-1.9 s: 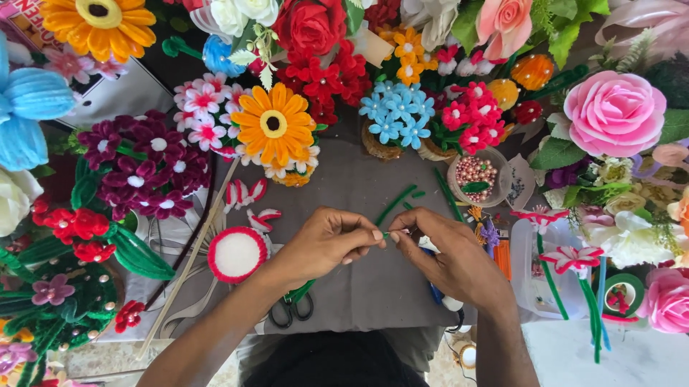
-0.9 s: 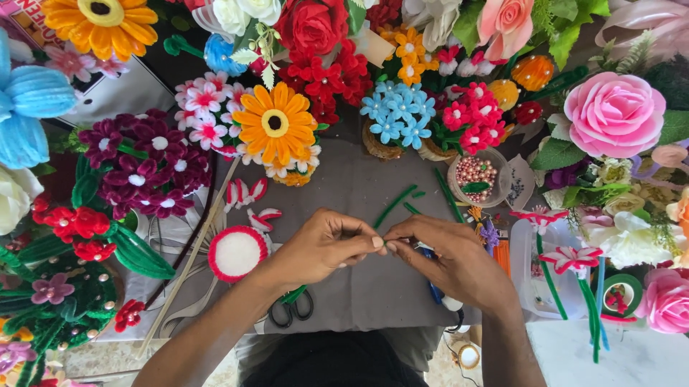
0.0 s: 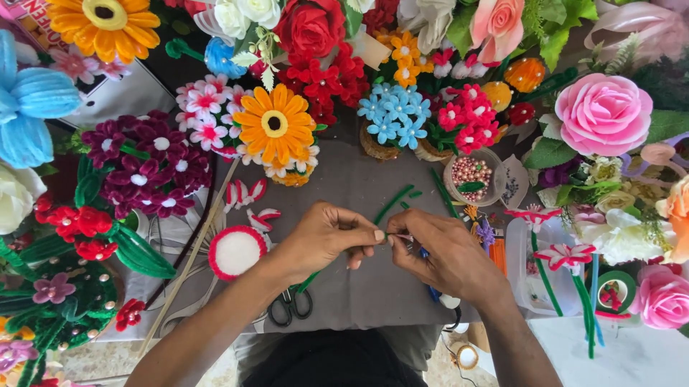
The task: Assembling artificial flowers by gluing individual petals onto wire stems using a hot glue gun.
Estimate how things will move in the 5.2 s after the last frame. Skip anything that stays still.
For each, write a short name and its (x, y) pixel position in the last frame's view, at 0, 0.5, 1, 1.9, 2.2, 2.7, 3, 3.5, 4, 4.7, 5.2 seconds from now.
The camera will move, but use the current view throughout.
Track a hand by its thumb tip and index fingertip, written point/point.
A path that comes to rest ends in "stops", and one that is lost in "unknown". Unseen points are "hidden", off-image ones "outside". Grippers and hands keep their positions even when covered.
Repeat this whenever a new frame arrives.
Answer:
green pipe-cleaner stem with pink stamens: (340, 254) (339, 250) (344, 237) (330, 268) (332, 269) (339, 253) (349, 240) (350, 243) (348, 243) (346, 256) (348, 246)
white hot glue gun: (447, 292) (447, 292) (447, 292) (447, 292) (447, 292) (447, 292) (447, 292) (447, 292) (447, 292) (448, 250) (495, 257)
left hand: (381, 239)/(385, 237) (381, 243)/(387, 241) (371, 243)/(374, 245) (372, 245)/(374, 250) (375, 241)/(380, 243) (380, 247)/(389, 240) (377, 231)/(376, 235) (374, 229)/(381, 232) (382, 230)/(389, 231) (375, 219)/(387, 225) (374, 203)/(386, 210)
right hand: (389, 238)/(386, 237) (392, 236)/(395, 245) (382, 243)/(375, 240) (389, 248)/(379, 248) (386, 243)/(384, 245) (394, 241)/(396, 252) (389, 240)/(377, 217) (390, 241)/(376, 224) (395, 235)/(384, 233) (433, 274)/(459, 287) (480, 282)/(486, 263)

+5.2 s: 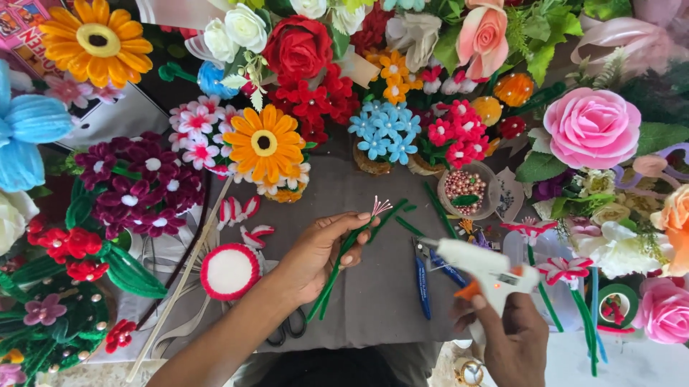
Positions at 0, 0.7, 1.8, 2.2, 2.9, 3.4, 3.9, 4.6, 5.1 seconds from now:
white hot glue gun: (487, 271) (450, 261) (444, 261) (445, 260) (445, 260) (443, 259) (442, 258) (498, 250) (446, 256)
right hand: (475, 296)/(482, 276) (438, 284)/(439, 273) (430, 283)/(446, 273) (429, 285)/(454, 270) (431, 286)/(452, 273) (430, 283)/(449, 272) (430, 284)/(454, 269) (509, 270)/(473, 266) (440, 267)/(429, 287)

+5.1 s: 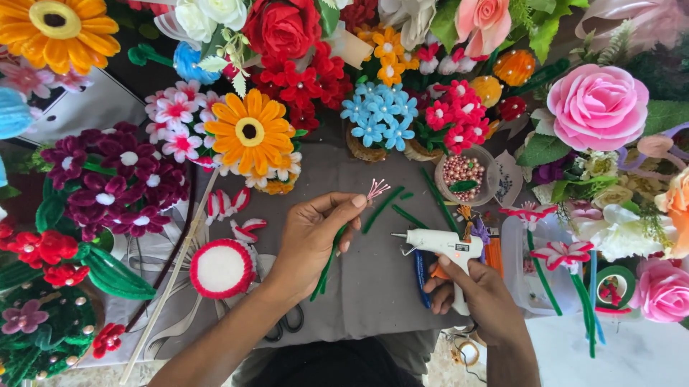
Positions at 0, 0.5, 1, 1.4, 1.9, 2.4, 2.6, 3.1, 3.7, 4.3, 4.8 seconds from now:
green pipe-cleaner stem with pink stamens: (336, 243) (339, 246) (335, 227) (343, 232) (343, 233) (342, 233) (342, 234) (341, 233) stops
white hot glue gun: (449, 248) (444, 250) (438, 253) (429, 244) stops
left hand: (360, 203)/(368, 207) (367, 205)/(372, 214) (369, 213)/(375, 214) (375, 219)/(379, 211) (381, 233)/(383, 222) stops
right hand: (440, 256)/(429, 277) (433, 257)/(429, 287) (432, 270)/(457, 297) (450, 263)/(472, 274) (392, 241)/(391, 208) (396, 238)/(394, 214) (396, 236)/(394, 215) (394, 238)/(393, 216) (397, 235)/(393, 217) stops

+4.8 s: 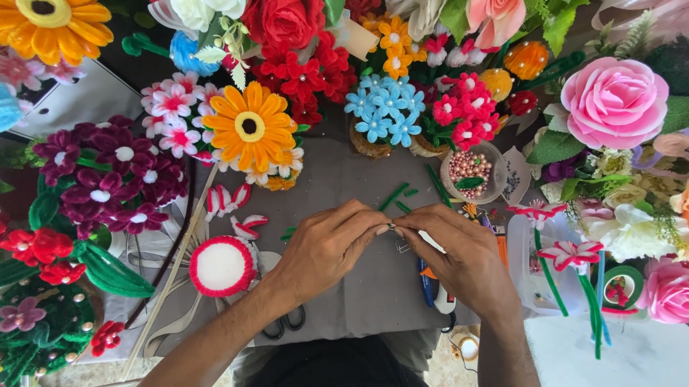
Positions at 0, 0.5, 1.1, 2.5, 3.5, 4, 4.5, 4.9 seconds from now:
green pipe-cleaner stem with pink stamens: (342, 228) (341, 227) (339, 227) (338, 227) (337, 229) (341, 235) (358, 239) (347, 252)
left hand: (383, 230)/(386, 224) (385, 230)/(385, 224) (381, 224)/(389, 226) (386, 234)/(387, 230) (386, 235)/(384, 236) (395, 244)/(390, 248) (391, 237)/(390, 236) (367, 219)/(374, 225)
right hand: (400, 237)/(396, 222) (399, 237)/(395, 226) (397, 231)/(392, 229) (399, 234)/(393, 229) (407, 224)/(395, 225) (413, 217)/(405, 215) (510, 232)/(497, 226) (598, 292)/(579, 294)

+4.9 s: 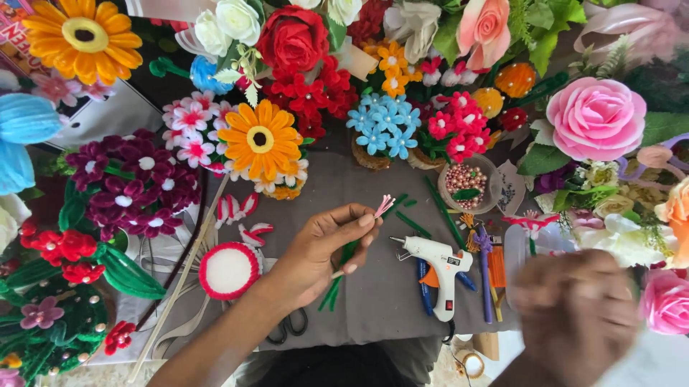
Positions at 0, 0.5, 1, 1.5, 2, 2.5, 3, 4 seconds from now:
green pipe-cleaner stem with pink stamens: (349, 253) (352, 258) (350, 258) (352, 240) (347, 232) (351, 230) (347, 228) (350, 258)
left hand: (367, 221)/(374, 228) (367, 225)/(377, 233) (377, 225)/(381, 231) (383, 236)/(386, 223) (389, 235)/(388, 222) (390, 241)/(391, 225) (386, 234)/(388, 218) (380, 220)/(390, 229)
right hand: (579, 287)/(564, 289) (437, 238)/(423, 255) (421, 227)/(403, 251) (417, 226)/(396, 229) (412, 236)/(399, 230) (422, 234)/(403, 229) (405, 244)/(405, 242) (408, 223)/(397, 202)

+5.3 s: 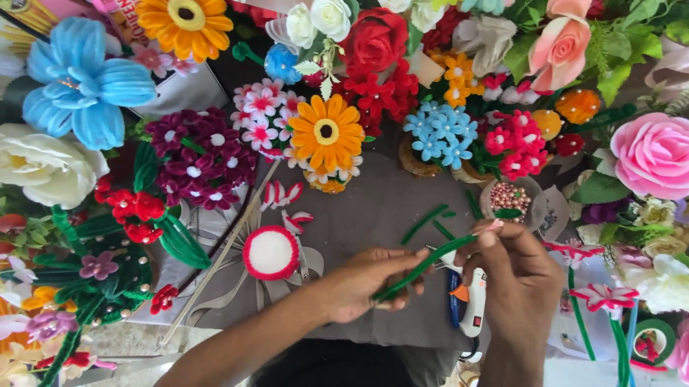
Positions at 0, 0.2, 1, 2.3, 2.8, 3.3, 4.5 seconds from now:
green pipe-cleaner stem with pink stamens: (428, 261) (404, 238) (376, 218) (399, 227) (389, 229) stops
pink and white pipe-cleaner petal: (300, 218) (300, 218) (300, 218) (300, 218) (300, 218) (298, 218) (324, 238)
small red-rimmed pot with white top: (271, 253) (271, 253) (271, 253) (271, 253) (271, 253) (271, 253) (230, 246)
left hand: (426, 253)/(431, 274) (408, 246)/(420, 268) (383, 228)/(395, 247) (398, 245)/(411, 251) (338, 260)/(342, 249) (282, 213)/(288, 211) (296, 250)/(304, 211)
right hand: (486, 231)/(476, 233) (458, 226)/(451, 220) (416, 245)/(409, 234) (560, 279)/(551, 274) (529, 264)/(523, 260) (303, 234)/(290, 205) (330, 246)/(324, 234)

